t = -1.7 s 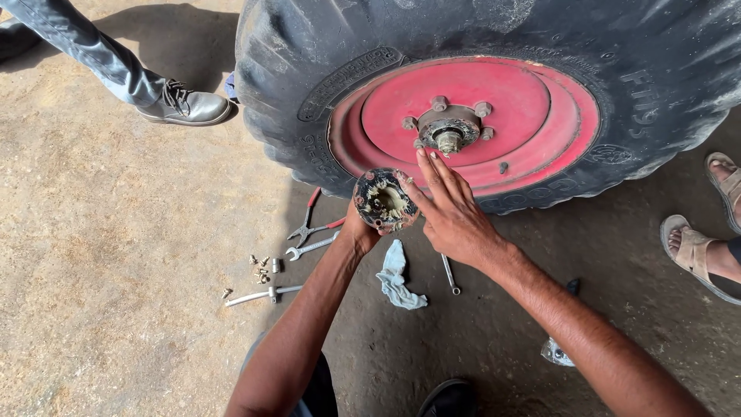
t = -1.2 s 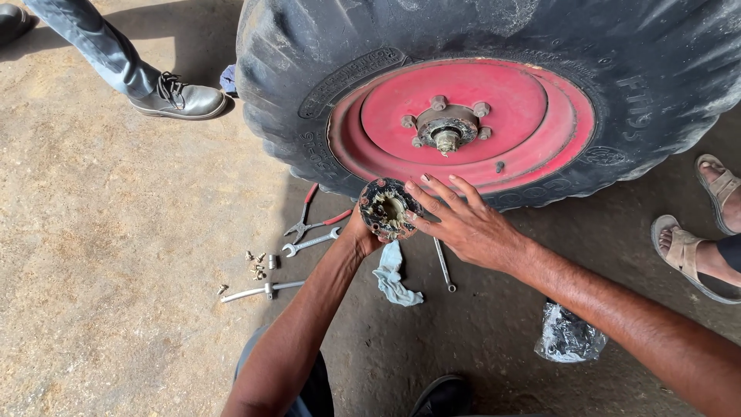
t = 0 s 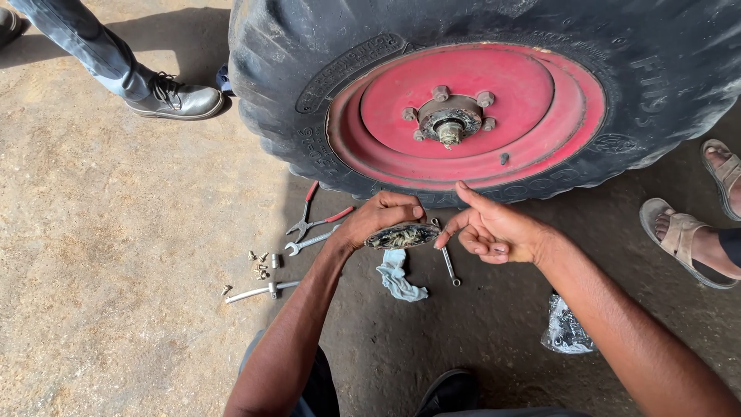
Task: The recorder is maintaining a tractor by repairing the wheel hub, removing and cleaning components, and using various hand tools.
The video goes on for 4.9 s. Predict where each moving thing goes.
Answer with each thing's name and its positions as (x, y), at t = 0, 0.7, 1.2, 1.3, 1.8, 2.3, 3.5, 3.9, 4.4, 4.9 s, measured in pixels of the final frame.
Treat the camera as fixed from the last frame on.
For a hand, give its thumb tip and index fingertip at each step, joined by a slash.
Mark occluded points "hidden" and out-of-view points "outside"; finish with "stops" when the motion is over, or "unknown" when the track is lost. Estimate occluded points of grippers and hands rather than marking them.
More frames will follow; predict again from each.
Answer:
round greasy metal hub cap: (403, 235) (397, 213) (392, 209) (380, 204) (395, 208) (401, 213) (405, 247) (400, 224) stops
left hand: (420, 211)/(419, 225) (390, 186)/(415, 187) (376, 186)/(406, 187) (370, 184)/(397, 188) (377, 184)/(415, 190) (384, 189)/(412, 192) (414, 212)/(420, 223) (402, 187)/(404, 207) (397, 182)/(394, 198) (396, 187)/(393, 202)
right hand: (463, 183)/(442, 247) (481, 180)/(427, 193) (440, 229)/(414, 178) (445, 234)/(413, 193) (445, 204)/(431, 170) (481, 178)/(437, 202) (487, 181)/(442, 203) (482, 197)/(437, 200) (493, 179)/(422, 186) (473, 184)/(421, 178)

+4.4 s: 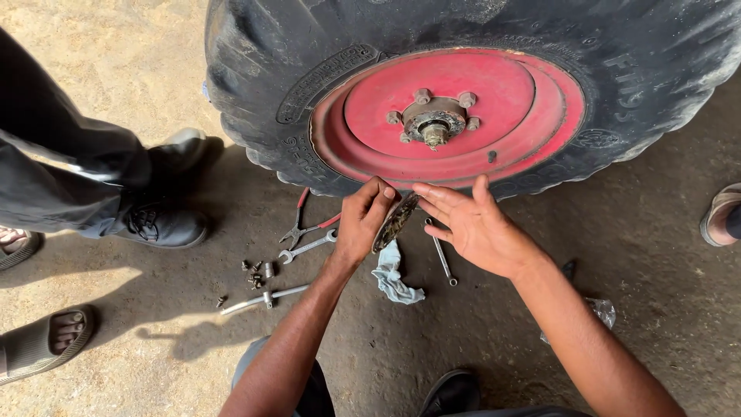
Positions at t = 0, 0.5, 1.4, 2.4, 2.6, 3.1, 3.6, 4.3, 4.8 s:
round greasy metal hub cap: (396, 221) (399, 221) (398, 225) (396, 236) (396, 227) (414, 240) (447, 271) (441, 306) (441, 306)
light blue rag: (393, 277) (393, 277) (393, 277) (393, 277) (393, 277) (393, 277) (408, 286) (435, 286) hidden
left hand: (390, 185)/(389, 202) (390, 191)/(387, 205) (396, 192)/(382, 209) (384, 206)/(396, 198) (378, 202)/(398, 201) (393, 219)/(412, 219) (405, 280)/(400, 270) (434, 268)/(442, 259) (342, 230)/(338, 225)
right hand: (486, 177)/(415, 188) (466, 183)/(414, 180) (448, 223)/(421, 204) (464, 209)/(442, 187) (453, 211)/(436, 197) (451, 235)/(437, 218) (470, 281)/(470, 260) (432, 299)/(427, 292) (437, 265)/(432, 255)

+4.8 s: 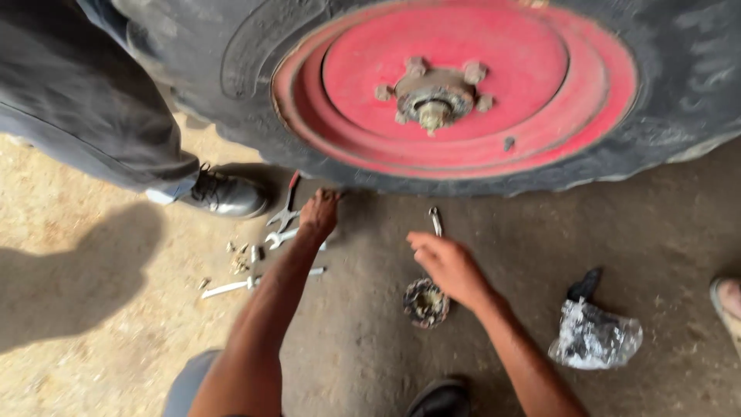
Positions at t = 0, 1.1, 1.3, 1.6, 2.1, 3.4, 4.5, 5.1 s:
light blue rag: hidden (347, 277) (345, 227) (372, 218) (396, 224) (341, 206) (330, 207) (268, 148)
red-handled pliers: (289, 210) (412, 204) (426, 190) (414, 173) (429, 160) (403, 169) (412, 132) (426, 133)
left hand: (336, 202)/(332, 197) (370, 255)/(392, 254) (357, 188)/(382, 175) (402, 162)/(406, 166) (428, 173)/(432, 174) (369, 155)/(370, 146) (351, 152)/(354, 144) (300, 110)/(298, 97)
right hand: (417, 253)/(414, 241) (410, 229)/(396, 220) (429, 231)/(421, 198) (444, 211)/(431, 188) (455, 198)/(444, 182) (398, 187)/(397, 197) (448, 154)/(450, 136) (448, 158)/(452, 143)

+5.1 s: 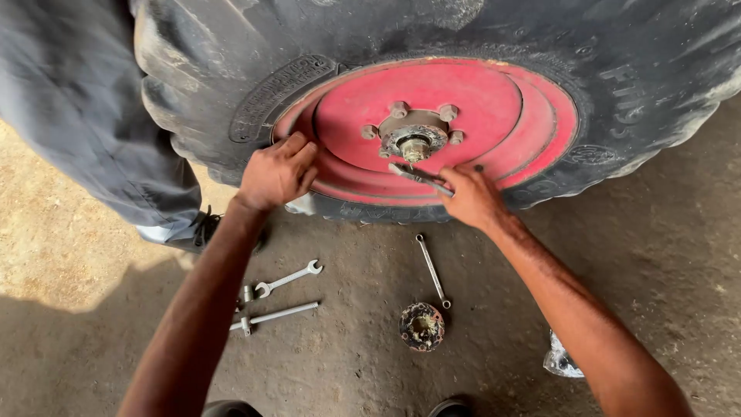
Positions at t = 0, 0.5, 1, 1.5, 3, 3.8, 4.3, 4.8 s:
light blue rag: (300, 205) (296, 207) (303, 214) (353, 229) (320, 193) (333, 212) (322, 223) (321, 223)
red-handled pliers: (431, 182) (431, 228) (407, 212) (393, 210) (402, 206) (401, 201) (408, 230) (426, 178)
left hand: (309, 166)/(307, 154) (312, 170)/(308, 162) (320, 171)/(323, 157) (380, 182)/(385, 179) (339, 150)/(335, 144) (354, 164)/(351, 162) (344, 180)/(341, 173) (346, 181)/(344, 173)
right hand: (441, 197)/(443, 184) (432, 242)/(428, 244) (397, 224)/(380, 221) (382, 219)/(371, 218) (398, 215)/(383, 215) (396, 205)/(386, 212) (418, 240)/(427, 229) (437, 187)/(442, 177)

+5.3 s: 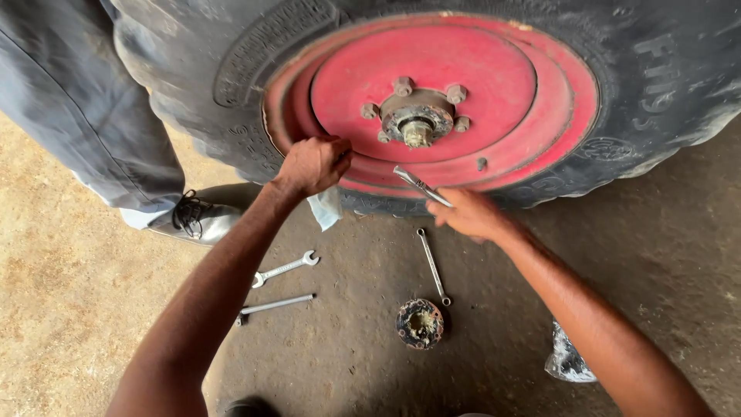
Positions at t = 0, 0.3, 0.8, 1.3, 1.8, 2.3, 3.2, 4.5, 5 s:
light blue rag: (325, 207) (336, 212) (334, 213) (336, 213) (343, 216) (336, 213) (326, 213) (400, 194) (375, 196)
red-handled pliers: (428, 192) (404, 197) (408, 193) (411, 185) (400, 183) (411, 184) (398, 199) (421, 195) (400, 174)
left hand: (348, 158)/(343, 156) (364, 167)/(360, 165) (362, 169)/(359, 168) (363, 169)/(359, 170) (369, 168)/(367, 169) (363, 165)/(360, 167) (354, 168)/(350, 169) (394, 153)/(401, 140) (368, 154)/(376, 147)
right hand: (428, 208)/(435, 204) (404, 208)/(386, 207) (407, 201)/(387, 197) (404, 185)/(396, 194) (397, 179)/(386, 184) (408, 186)/(395, 191) (397, 190)/(390, 196) (413, 210)/(404, 203) (392, 184)/(382, 172)

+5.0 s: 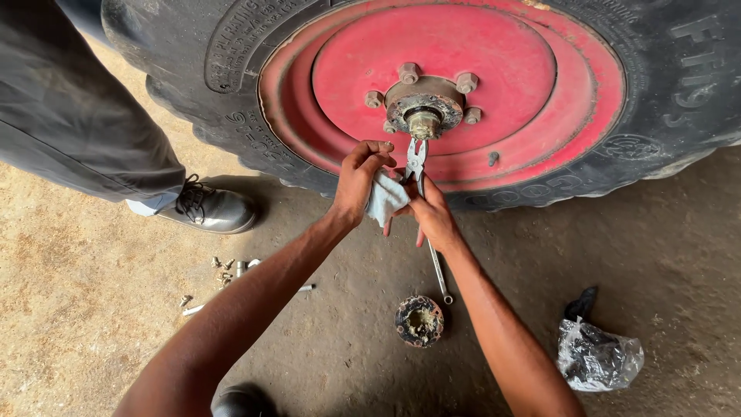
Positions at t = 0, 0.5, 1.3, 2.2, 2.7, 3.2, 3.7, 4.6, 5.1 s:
light blue rag: (386, 198) (380, 201) (367, 239) (374, 238) (379, 240) (378, 228) (385, 236) (378, 213) (364, 238)
red-handled pliers: (413, 176) (413, 180) (409, 191) (415, 187) (416, 184) (417, 185) (417, 188) (422, 172) (412, 190)
left hand: (381, 155)/(390, 148) (378, 161)/(388, 157) (420, 207)/(400, 204) (420, 209)/(406, 198) (434, 195)/(424, 208) (433, 188)/(422, 210) (430, 192)/(417, 212) (435, 174)/(430, 188) (420, 193)/(417, 211)
right hand: (404, 187)/(394, 173) (403, 185)/(398, 185) (394, 224)/(390, 219) (402, 219)/(399, 214) (407, 210)/(404, 223) (409, 199)/(401, 207) (413, 208)/(402, 215) (422, 183)/(420, 186) (404, 221)/(395, 217)

